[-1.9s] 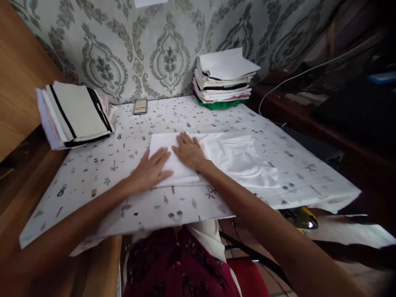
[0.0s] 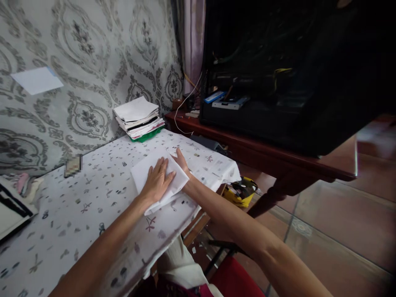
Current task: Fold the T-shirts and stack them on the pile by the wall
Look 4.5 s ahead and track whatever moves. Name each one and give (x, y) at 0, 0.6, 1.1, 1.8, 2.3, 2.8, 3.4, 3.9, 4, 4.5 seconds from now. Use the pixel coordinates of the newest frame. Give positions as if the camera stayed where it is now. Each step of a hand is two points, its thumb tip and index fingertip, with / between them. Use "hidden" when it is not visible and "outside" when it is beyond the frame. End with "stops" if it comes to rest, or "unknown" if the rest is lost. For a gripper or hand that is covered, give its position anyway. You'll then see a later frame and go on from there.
white T-shirt: (160, 177) (166, 176) (163, 180) (160, 179) (162, 179) (164, 178) (164, 179) (135, 197) (135, 197) (134, 201)
left hand: (173, 171)/(168, 159) (176, 171)/(173, 161) (140, 163)/(138, 166) (137, 177)/(139, 181) (142, 217)/(147, 217) (140, 234)/(140, 235) (155, 193)/(150, 197) (109, 197)/(106, 197) (106, 196)/(103, 199) (104, 199)/(102, 211)
right hand: (176, 147)/(156, 156) (177, 149)/(171, 149) (155, 167)/(153, 163) (152, 169)/(152, 162) (138, 172)/(137, 165) (138, 172)/(137, 163) (156, 163)/(154, 160) (156, 171)/(159, 171) (145, 171)/(145, 169) (125, 179)/(126, 170)

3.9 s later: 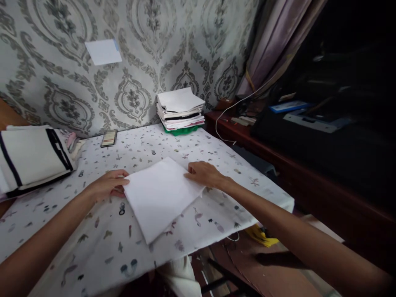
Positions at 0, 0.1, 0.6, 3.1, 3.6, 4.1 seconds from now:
white T-shirt: (163, 195) (162, 194) (161, 198) (182, 100) (183, 105) (178, 102)
left hand: (137, 183)/(132, 180) (134, 180)/(129, 181) (131, 182)/(125, 191) (176, 101)/(173, 96) (160, 127)/(162, 125) (41, 156)/(44, 157)
right hand: (186, 172)/(188, 172) (175, 167)/(174, 164) (152, 168)/(154, 158) (176, 99)/(179, 94) (175, 102)/(178, 101) (161, 114)/(162, 118)

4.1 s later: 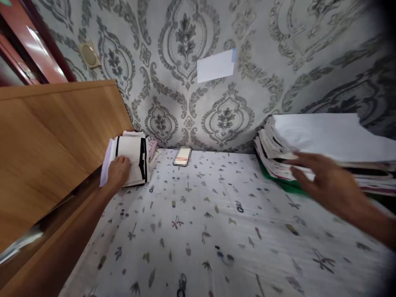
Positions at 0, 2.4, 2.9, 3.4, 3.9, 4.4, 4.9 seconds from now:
cream sleeveless top with black stripes: (131, 159) (201, 266) (204, 257) (239, 261) (239, 292) (220, 278) (202, 264)
left hand: (131, 165)/(133, 164) (158, 233)/(160, 213) (144, 243)/(139, 236) (185, 141)/(189, 123) outside/(180, 284) unknown
right hand: (288, 166)/(279, 164) outside (195, 217)/(204, 228) unknown

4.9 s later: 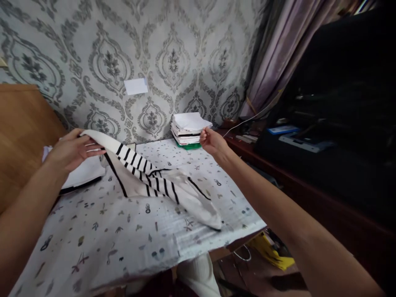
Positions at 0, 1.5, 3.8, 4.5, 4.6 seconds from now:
cream sleeveless top with black stripes: (155, 180) (153, 164) (159, 199) (159, 209) (159, 203)
left hand: (99, 136)/(92, 135) (84, 171)/(77, 166) unknown
right hand: (199, 128)/(201, 130) (208, 153)/(216, 149) (228, 201)/(221, 194) (173, 174)/(169, 169) (175, 166)/(172, 163)

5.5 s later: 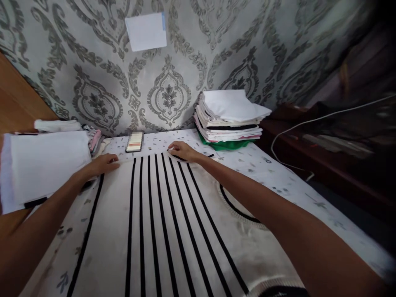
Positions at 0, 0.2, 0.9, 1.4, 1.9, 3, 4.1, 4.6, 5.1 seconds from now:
cream sleeveless top with black stripes: (168, 223) (166, 223) (165, 249) (167, 268) (161, 267) (162, 259) (158, 279) (157, 229) (157, 229)
left hand: (119, 164)/(116, 165) (124, 163)/(118, 165) (123, 190)/(128, 187) (116, 221)/(120, 209) (80, 220)/(92, 218) (127, 204)/(125, 184) outside (89, 244)/(93, 228) (85, 254)/(89, 227)
right hand: (170, 152)/(170, 151) (185, 154)/(189, 157) (235, 175)/(226, 174) (226, 194)/(215, 186) (183, 215)/(176, 218) (216, 185)/(216, 171) outside/(289, 283) (268, 221)/(262, 210) (272, 236)/(267, 215)

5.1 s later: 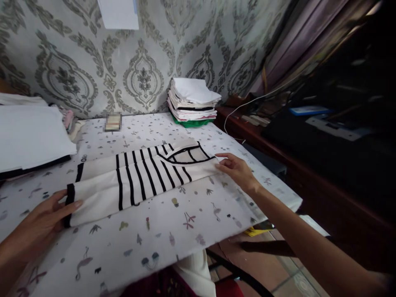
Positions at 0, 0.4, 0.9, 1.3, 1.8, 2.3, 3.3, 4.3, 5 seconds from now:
right hand: (215, 164)/(215, 157) (203, 168)/(199, 165) (177, 180)/(177, 179) (164, 168)/(162, 166) (169, 164)/(165, 167) (158, 151)/(156, 149) (167, 168)/(165, 169) (167, 169)/(161, 164) (145, 181)/(141, 179)

